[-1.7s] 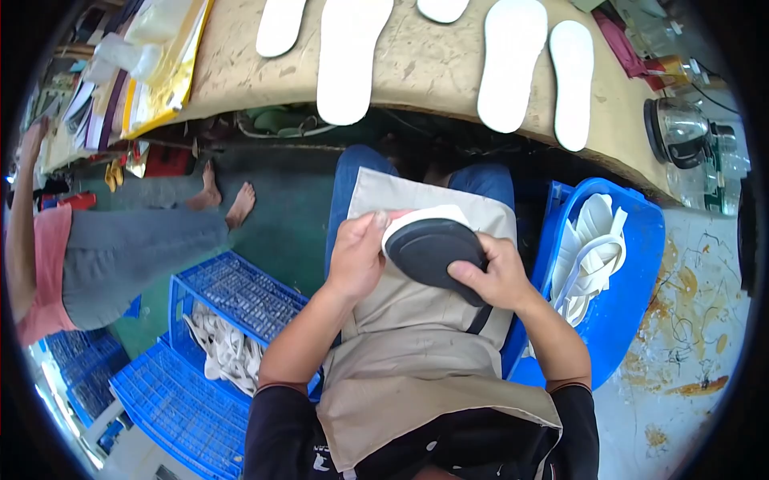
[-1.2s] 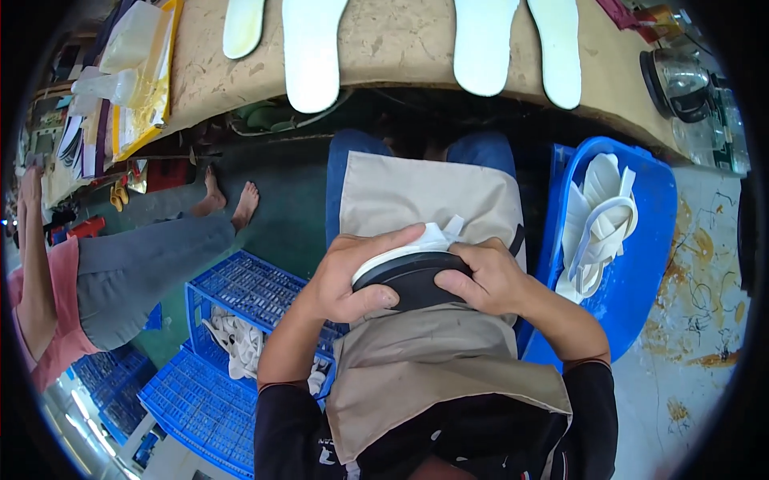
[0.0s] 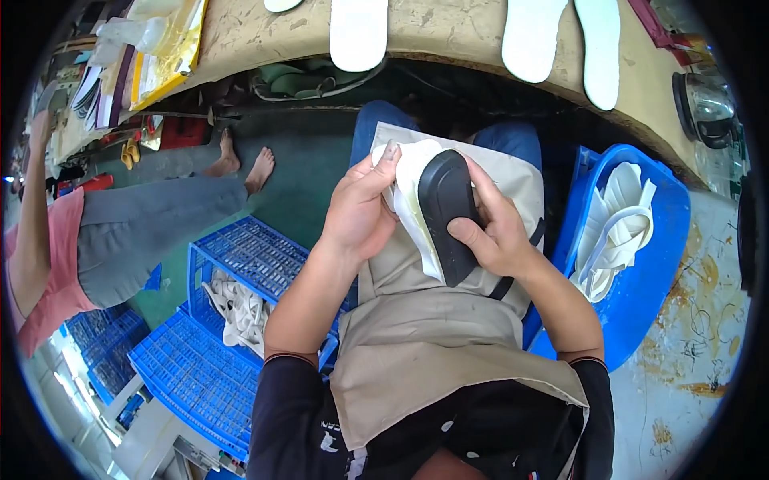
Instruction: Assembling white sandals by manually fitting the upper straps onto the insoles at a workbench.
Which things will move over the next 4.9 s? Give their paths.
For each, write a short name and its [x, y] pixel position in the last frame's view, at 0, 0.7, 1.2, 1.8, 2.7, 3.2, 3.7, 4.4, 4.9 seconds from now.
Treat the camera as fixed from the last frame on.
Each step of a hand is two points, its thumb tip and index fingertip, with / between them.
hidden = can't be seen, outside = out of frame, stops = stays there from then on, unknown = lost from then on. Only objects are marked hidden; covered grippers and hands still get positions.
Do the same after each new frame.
white strappy sandal with black underside: [435, 212] [432, 207] [445, 194] [464, 207] [454, 122] [425, 201] [426, 198] [454, 177] [461, 180]
left hand: [387, 157]/[409, 149] [388, 160]/[409, 162] [425, 148]/[437, 153] [425, 230]/[428, 244] [431, 168]/[421, 122] [413, 178]/[418, 162] [411, 176]/[413, 158] [413, 161]/[428, 133] [438, 155]/[442, 136]
right hand: [449, 222]/[455, 160] [449, 229]/[457, 155] [457, 197]/[473, 131] [463, 226]/[484, 163] [438, 244]/[483, 136] [447, 172]/[436, 164] [429, 241]/[423, 232] [497, 139]/[490, 105] [488, 150]/[491, 129]

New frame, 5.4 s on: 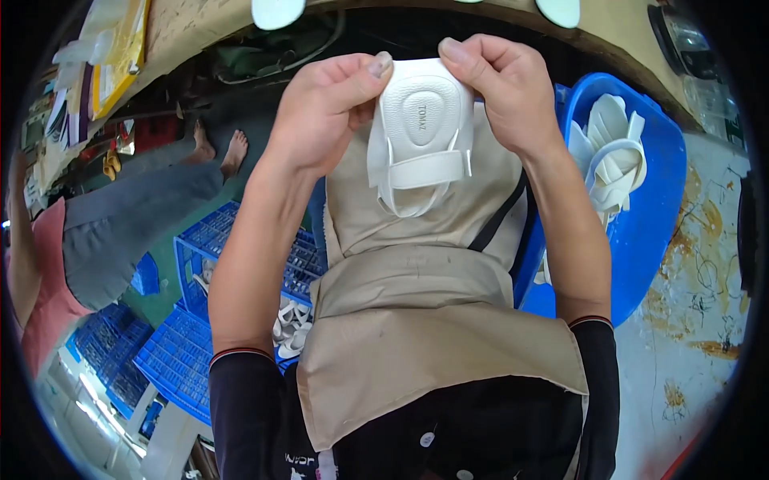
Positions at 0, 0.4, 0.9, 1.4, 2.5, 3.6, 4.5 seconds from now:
white strappy sandal with black underside: [421, 134] [414, 137] [409, 141] [432, 153] [451, 159] [482, 195] [383, 175]
left hand: [384, 72]/[397, 86] [391, 80]/[399, 86] [384, 80]/[395, 89] [433, 57]/[423, 108] [445, 92]/[443, 137] [455, 176]/[461, 176] [356, 143]/[359, 110]
right hand: [441, 66]/[440, 89] [403, 46]/[414, 83] [401, 68]/[394, 103] [440, 137]/[435, 121] [459, 145]/[454, 127] [505, 183]/[478, 153] [367, 185]/[383, 152]

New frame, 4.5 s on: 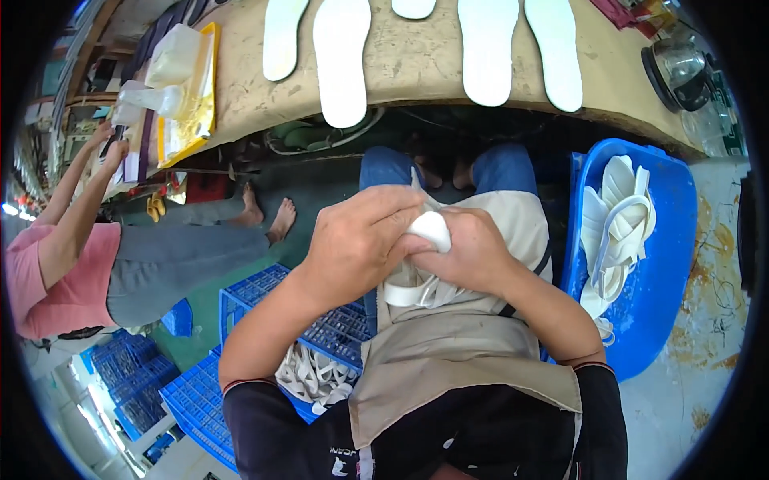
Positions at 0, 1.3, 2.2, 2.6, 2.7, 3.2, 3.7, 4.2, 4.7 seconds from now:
white strappy sandal with black underside: [423, 254] [405, 244] [401, 250] [409, 269] [399, 269] [399, 280] [457, 245] [469, 250] [472, 248]
left hand: [405, 234]/[407, 212] [385, 186]/[396, 192] [363, 210]/[372, 207] [332, 232]/[357, 225] [318, 237]/[353, 226] [313, 259]/[369, 248] [429, 220]/[423, 197] [437, 235]/[446, 221] [481, 187]/[469, 213]
right hand: [411, 261]/[421, 236] [414, 183]/[415, 195] [381, 189]/[407, 214] [388, 217]/[414, 240] [379, 220]/[403, 243] [399, 268]/[407, 271] [452, 223]/[443, 216] [482, 229]/[462, 224] [485, 221]/[468, 220]

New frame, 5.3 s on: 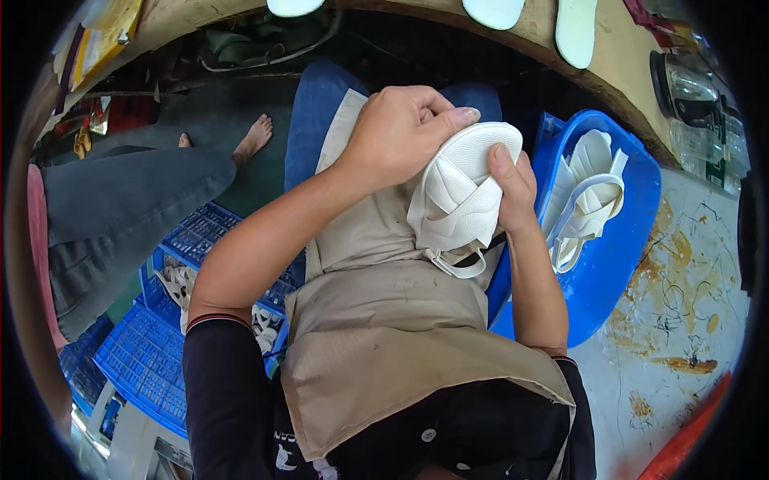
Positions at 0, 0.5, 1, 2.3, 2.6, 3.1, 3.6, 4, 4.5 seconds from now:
white strappy sandal with black underside: [463, 192] [468, 181] [482, 178] [500, 222] [499, 221] [474, 195] [457, 178] [451, 158] [354, 150]
left hand: [463, 116]/[448, 131] [469, 111]/[474, 119] [467, 130]/[473, 137] [468, 200]/[466, 199] [473, 187]/[471, 193] [447, 157]/[449, 166] [467, 99]/[453, 118] [423, 76]/[426, 77] [296, 99]/[331, 91]
right hand: [494, 147]/[462, 141] [511, 138]/[478, 126] [528, 141]/[494, 130] [562, 192]/[527, 171] [561, 186]/[529, 169] [526, 154]/[493, 139] [478, 136]/[446, 149] [463, 115]/[447, 127] [391, 59]/[360, 85]

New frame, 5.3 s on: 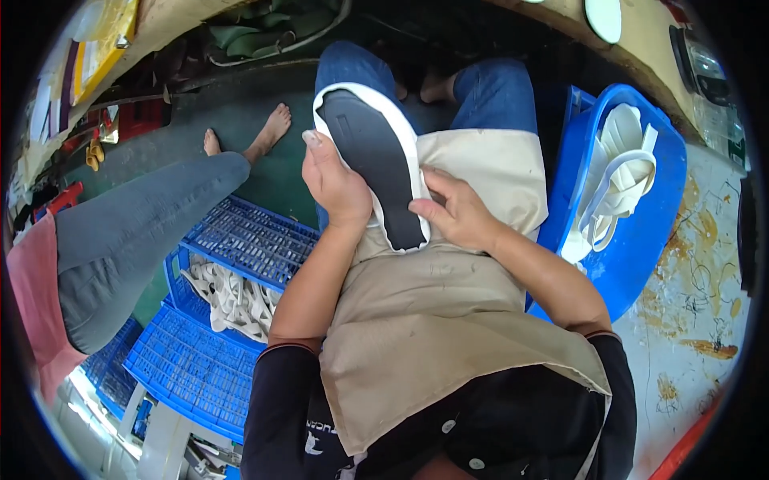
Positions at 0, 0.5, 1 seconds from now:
white strappy sandal with black underside: [377, 164] [419, 206] [380, 170]
left hand: [312, 142]/[343, 123] [364, 179]/[388, 206] [315, 166]/[316, 178]
right hand: [418, 215]/[407, 182] [413, 203]/[378, 141] [453, 158]/[421, 122]

